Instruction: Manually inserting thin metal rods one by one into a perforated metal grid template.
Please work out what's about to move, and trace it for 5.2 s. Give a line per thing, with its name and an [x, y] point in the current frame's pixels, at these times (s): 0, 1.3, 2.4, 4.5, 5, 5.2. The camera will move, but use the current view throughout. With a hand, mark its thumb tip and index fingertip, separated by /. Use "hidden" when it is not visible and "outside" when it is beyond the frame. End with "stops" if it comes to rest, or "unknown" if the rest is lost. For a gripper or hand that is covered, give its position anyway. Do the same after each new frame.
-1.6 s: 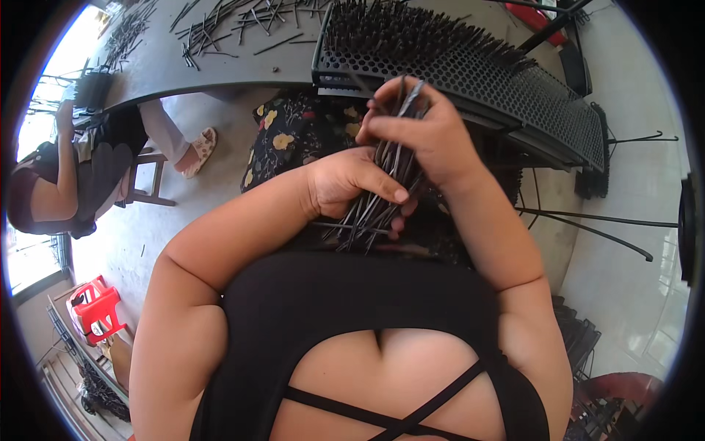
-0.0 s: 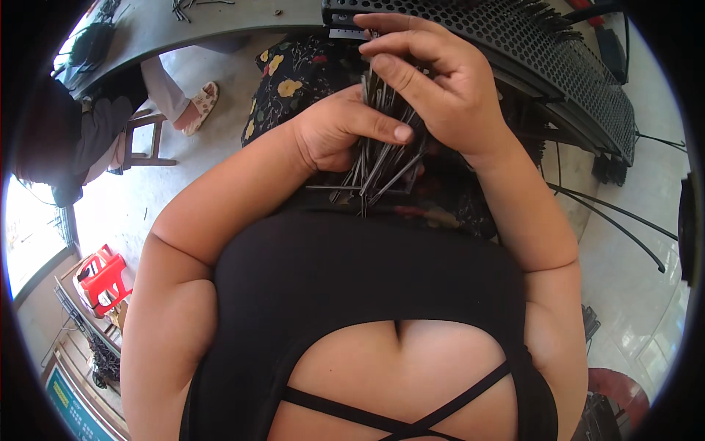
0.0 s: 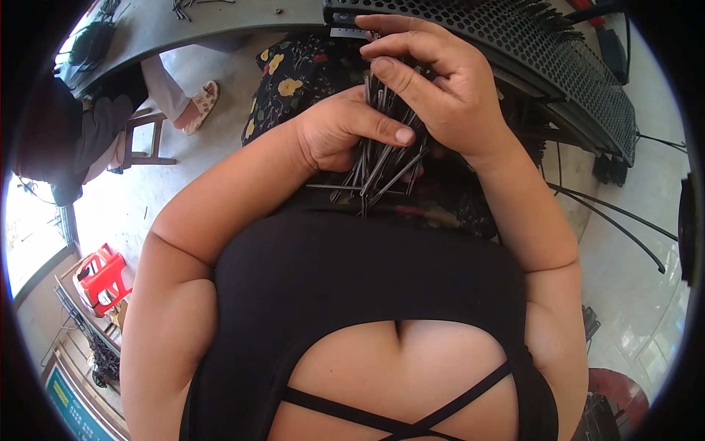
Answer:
bundle of thin dark metal rods: [386, 138] [359, 89] [402, 86] [413, 108] [419, 117] [412, 117]
thin dark metal rod: hidden hidden hidden [456, 57] [505, 42] [479, 75]
left hand: [412, 135]/[433, 118] [388, 97]/[395, 74] [421, 136]/[431, 107] [429, 150]/[433, 131] [426, 162]/[435, 139] [422, 159]/[427, 132]
right hand: [382, 63]/[369, 35] [487, 54]/[448, 39] [454, 33]/[454, 3] [476, 22]/[474, 10] [519, 7]/outside [474, 29]/[459, 7]

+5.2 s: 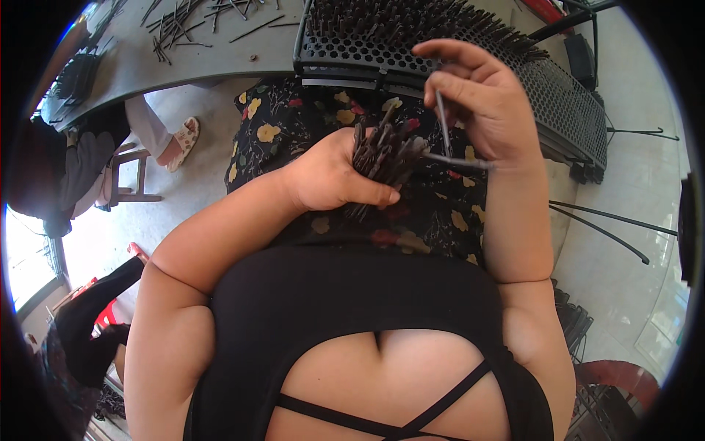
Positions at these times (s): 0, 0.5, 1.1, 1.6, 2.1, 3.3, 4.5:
bundle of thin dark metal rods: [382, 163] [361, 145] [357, 139] [372, 140] [373, 138] [365, 131] [361, 127]
thin dark metal rod: [443, 119] [490, 65] [477, 53] [466, 44] hidden hidden hidden
left hand: [393, 203]/[397, 175] [385, 180]/[382, 150] [387, 163]/[384, 140] [392, 166]/[389, 149] [394, 166]/[391, 147] [390, 160]/[390, 142] [385, 156]/[387, 139]
right hand: [437, 74]/[423, 51] [504, 57]/[533, 51] [461, 58]/[467, 36] [470, 40]/[492, 31] [426, 63]/[438, 49] [410, 82]/[412, 65] [433, 37]/[438, 25]

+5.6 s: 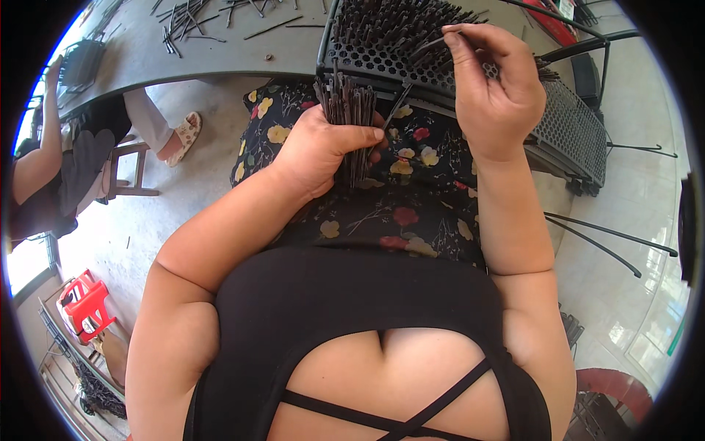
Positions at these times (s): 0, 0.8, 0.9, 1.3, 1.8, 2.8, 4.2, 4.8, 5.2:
bundle of thin dark metal rods: [351, 116] [348, 114] [351, 118] [365, 146] [344, 129] [316, 107] [298, 98] stops
thin dark metal rod: [434, 44] [426, 42] [417, 44] hidden hidden hidden hidden hidden hidden
thin dark metal rod: hidden hidden hidden hidden hidden [362, 115] [398, 39] [384, 40] [371, 32]
left hand: [379, 134]/[380, 122] [378, 134]/[377, 122] [380, 136]/[378, 124] [388, 176]/[395, 157] [376, 180]/[381, 148] [352, 135]/[347, 120] [336, 124]/[329, 119] [333, 121]/[325, 117] [335, 124]/[326, 123]
right hand: [453, 35]/[468, 23] [440, 36]/[460, 22] [427, 38]/[440, 24] [362, 120]/[349, 76] [347, 125]/[366, 77] [369, 104]/[368, 79] [423, 35]/[431, 14] [403, 36]/[406, 21] [384, 28]/[383, 12]

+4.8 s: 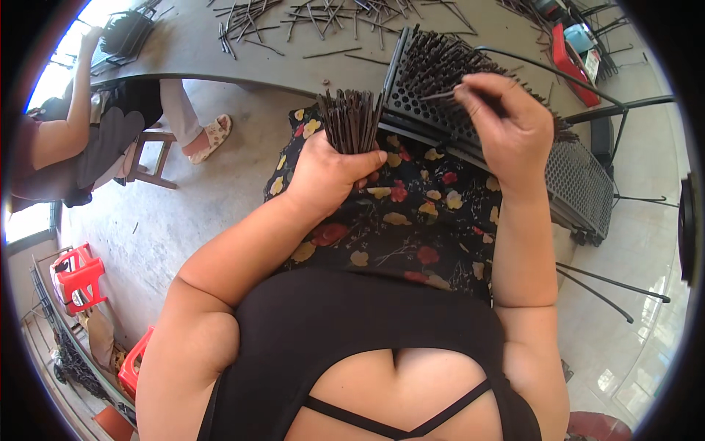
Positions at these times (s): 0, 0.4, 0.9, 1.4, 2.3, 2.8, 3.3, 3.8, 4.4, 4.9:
bundle of thin dark metal rods: [352, 128] [356, 130] [352, 131] [365, 124] [341, 112] [340, 123] [364, 167] [356, 139] [349, 133] [353, 138]
thin dark metal rod: [445, 95] [433, 84] hidden hidden hidden hidden hidden hidden hidden hidden
thin dark metal rod: hidden hidden hidden hidden hidden hidden [413, 165] [444, 82] [437, 84] hidden
left hand: [383, 157]/[375, 152] [383, 160]/[374, 157] [381, 162]/[373, 155] [390, 160]/[385, 151] [375, 154]/[368, 150] [372, 148]/[366, 144] [390, 200]/[385, 176] [383, 167]/[378, 154] [383, 164]/[377, 152] [386, 163]/[382, 148]
right hand: [461, 94]/[467, 82] [445, 82]/[447, 68] [444, 96]/[450, 85] [402, 197]/[395, 130] [417, 223]/[383, 188] [345, 196]/[334, 169] [426, 154]/[427, 137] [456, 78]/[469, 74] [445, 80]/[462, 62] [387, 140]/[390, 122]

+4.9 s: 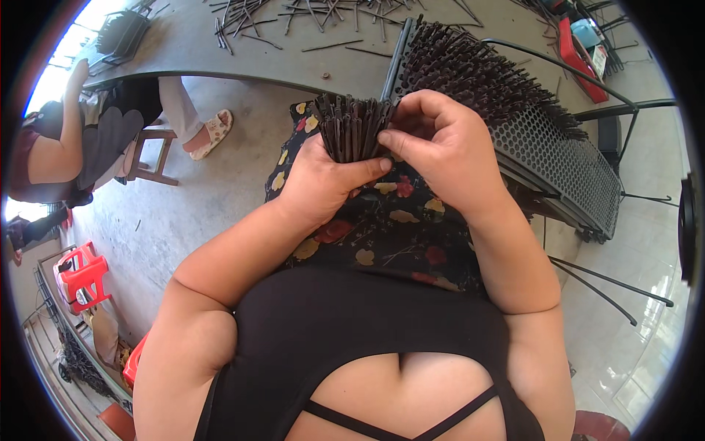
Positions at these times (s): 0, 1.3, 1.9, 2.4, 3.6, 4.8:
bundle of thin dark metal rods: [352, 135] [352, 130] [353, 131] [351, 131] [358, 132] [366, 141]
thin dark metal rod: [388, 125] [442, 75] hidden hidden hidden hidden
thin dark metal rod: hidden hidden [395, 137] [449, 89] [430, 88] hidden
left hand: [387, 161]/[383, 145] [380, 162]/[382, 148] [387, 157]/[389, 144] [380, 159]/[377, 149] [383, 163]/[382, 160] [391, 174]/[388, 167]
right hand: [387, 137]/[391, 117] [446, 70]/[471, 47] [400, 132]/[406, 117] [482, 77]/[492, 72] [445, 83]/[443, 70] [486, 117]/[504, 102]

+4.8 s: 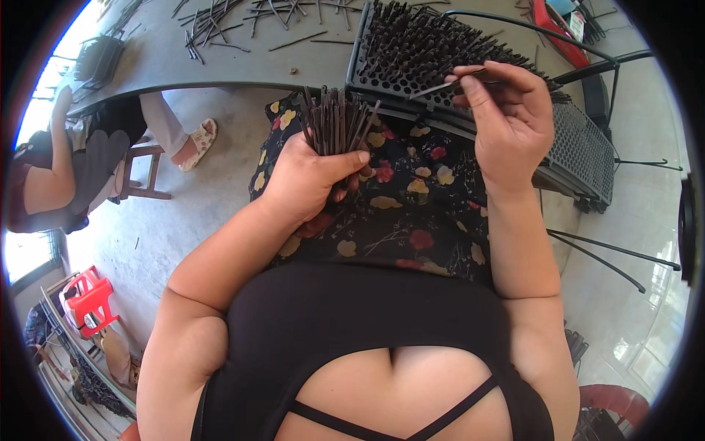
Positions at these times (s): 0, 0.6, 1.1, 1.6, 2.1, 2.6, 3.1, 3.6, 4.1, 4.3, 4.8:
bundle of thin dark metal rods: [336, 128] [340, 130] [341, 138] [337, 135] [338, 134] [343, 133] [345, 131] [349, 132] [358, 136] stops
thin dark metal rod: [441, 86] [400, 73] hidden hidden hidden hidden hidden hidden hidden hidden hidden
thin dark metal rod: hidden hidden hidden [469, 81] [461, 86] [446, 94] [436, 79] hidden hidden hidden hidden
thin dark metal rod: hidden hidden hidden [480, 88] hidden hidden hidden [451, 85] hidden hidden hidden
thin dark metal rod: hidden hidden hidden hidden hidden hidden hidden hidden [403, 142] [468, 111] [483, 98]
left hand: [365, 157]/[361, 151] [367, 156]/[361, 152] [375, 167]/[374, 152] [373, 164]/[368, 159] [371, 162]/[365, 158] [372, 160]/[367, 154] [372, 158]/[367, 148] [367, 154]/[372, 150] [385, 159]/[390, 148] [383, 160]/[387, 147] [379, 160]/[381, 148]
right hand: [451, 85]/[467, 67] [411, 70]/[412, 59] [391, 123]/[395, 94] [499, 85]/[511, 73] [487, 91]/[497, 82] [466, 98]/[471, 94] [449, 72]/[446, 58] [463, 83]/[455, 62] [417, 138]/[417, 104] [497, 108]/[505, 88] [502, 104]/[511, 91]

